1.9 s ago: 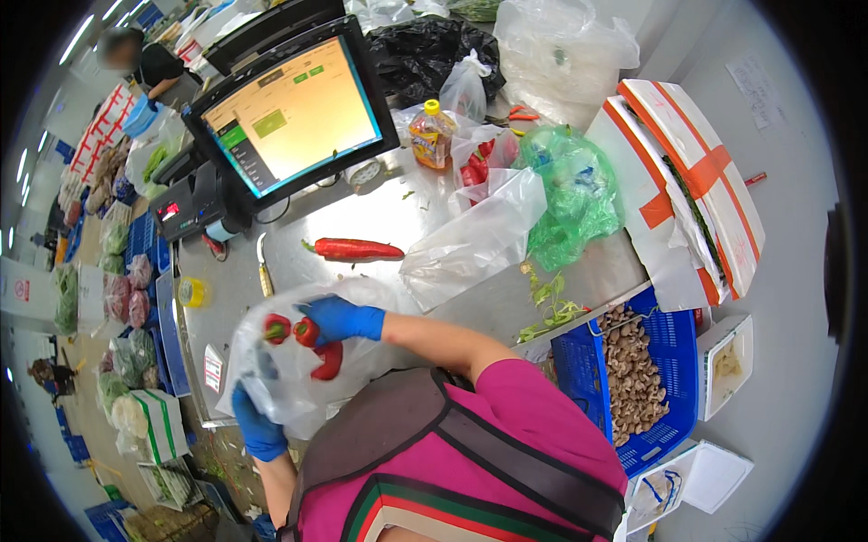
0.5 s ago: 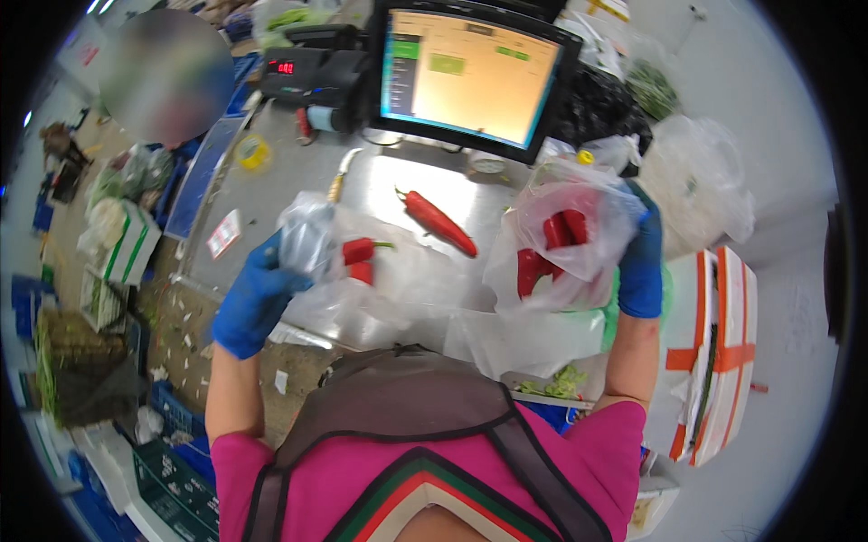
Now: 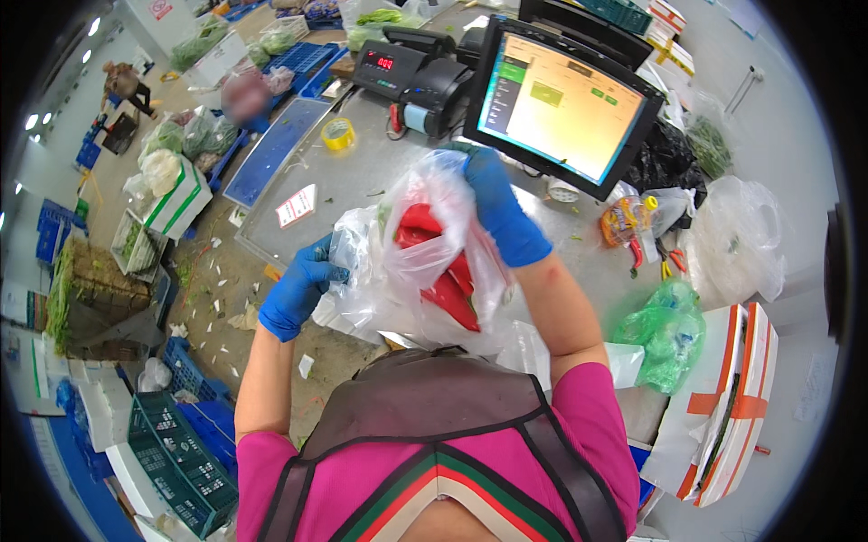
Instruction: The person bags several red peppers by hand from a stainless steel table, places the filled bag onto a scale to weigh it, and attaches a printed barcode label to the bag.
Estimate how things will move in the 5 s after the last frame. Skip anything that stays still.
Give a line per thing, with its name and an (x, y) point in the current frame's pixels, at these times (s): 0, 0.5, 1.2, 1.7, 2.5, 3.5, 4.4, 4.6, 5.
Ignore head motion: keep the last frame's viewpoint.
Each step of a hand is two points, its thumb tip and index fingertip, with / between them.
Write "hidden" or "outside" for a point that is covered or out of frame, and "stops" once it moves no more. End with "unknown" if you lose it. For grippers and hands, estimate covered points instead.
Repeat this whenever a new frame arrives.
clear plastic bag of red peppers: (364, 278) (345, 283) (326, 274) (349, 273) (356, 263) (376, 255) (350, 262) stops
thin translucent plastic bag: (441, 251) (377, 260) (335, 222) (374, 224) (391, 161) (587, 300) (535, 244) (584, 272) (584, 272)
left hand: (341, 273)/(356, 239) (309, 286)/(319, 266) (277, 246)/(289, 228) (337, 203)/(348, 203) (302, 215)/(310, 207) (330, 254)/(328, 228) (294, 259)/(301, 230) (309, 261)/(321, 235) (287, 240)/(312, 228)
right hand: (447, 157)/(430, 154) (392, 252)/(385, 236) (328, 158)/(336, 158) (344, 236)/(353, 190) (442, 120)/(444, 115) (598, 319)/(621, 313) (562, 266)/(563, 247) (507, 331)/(499, 306) (437, 388)/(433, 377)

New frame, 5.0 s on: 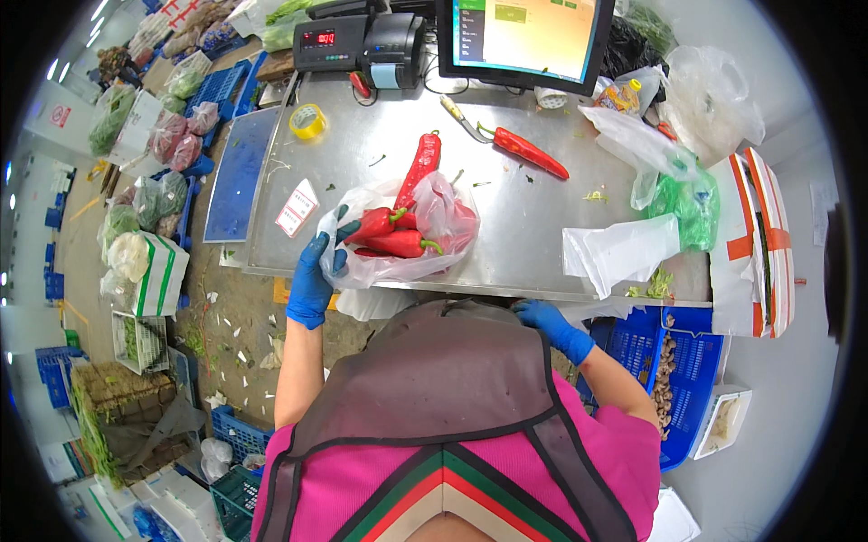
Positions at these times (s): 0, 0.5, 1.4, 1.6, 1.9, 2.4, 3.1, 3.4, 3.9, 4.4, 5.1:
clear plastic bag of red peppers: (403, 230) (397, 232) (430, 119) (419, 75) (438, 110) (422, 107) (433, 127) (439, 129) (437, 171) (307, 99) (154, 205)
long red pepper: (529, 152) (529, 152) (518, 151) (543, 155) (542, 146) (491, 130) (605, 172) (587, 135) stops
left hand: (323, 235)/(341, 214) (296, 240)/(347, 215) (241, 156)/(322, 114) (191, 153)/(266, 95) (289, 200)/(327, 181) (302, 195)/(336, 175) (300, 211)/(336, 184) (311, 209)/(351, 188) (304, 238)/(346, 210) (126, 275)/(202, 156) (88, 249)/(107, 222)
right hand: (520, 323)/(511, 315) (449, 203)/(449, 189) (522, 155)/(530, 134) (546, 148)/(541, 147) (553, 139)/(530, 143) (514, 135)/(479, 129) (602, 188)/(607, 172) (555, 148)/(578, 125) (506, 149)/(497, 134) (466, 166)/(460, 124) (205, 136)/(196, 129)

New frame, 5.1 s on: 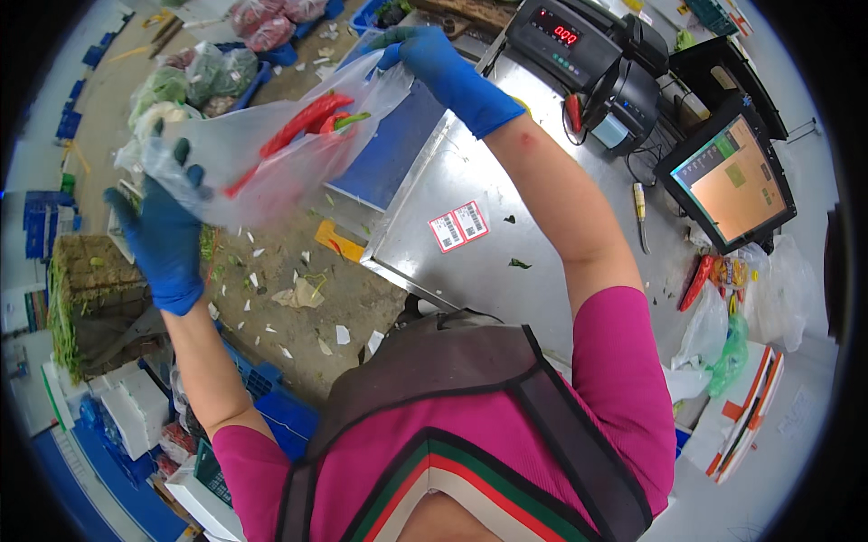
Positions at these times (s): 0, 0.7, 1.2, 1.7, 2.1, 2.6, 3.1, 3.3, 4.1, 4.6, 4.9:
clear plastic bag of red peppers: (278, 149) (365, 119) (444, 131) stops
flat white plastic bag: (685, 383) (685, 383) (664, 386) (624, 376) (674, 359) (673, 361) (673, 361) (673, 361) hidden hidden hidden
small empty clear plastic bag: hidden hidden hidden hidden hidden (615, 382) (593, 390) (626, 424) (438, 538) outside outside
left hand: (115, 191)/(162, 137) (316, 148)/(313, 133) (371, 176)/(354, 157) (622, 342)/(606, 339) (671, 331)/(685, 324) (652, 256)/(666, 246) (633, 417)/(641, 413) (620, 433)/(630, 437) outside outside outside
right hand: (385, 63)/(371, 41) (547, 241)/(558, 215) (626, 381)/(643, 387) (567, 379)/(576, 362) (587, 419)/(611, 414) (615, 375)/(616, 379) (609, 387)/(600, 392) (608, 412)/(602, 414) outside/(415, 532) outside outside

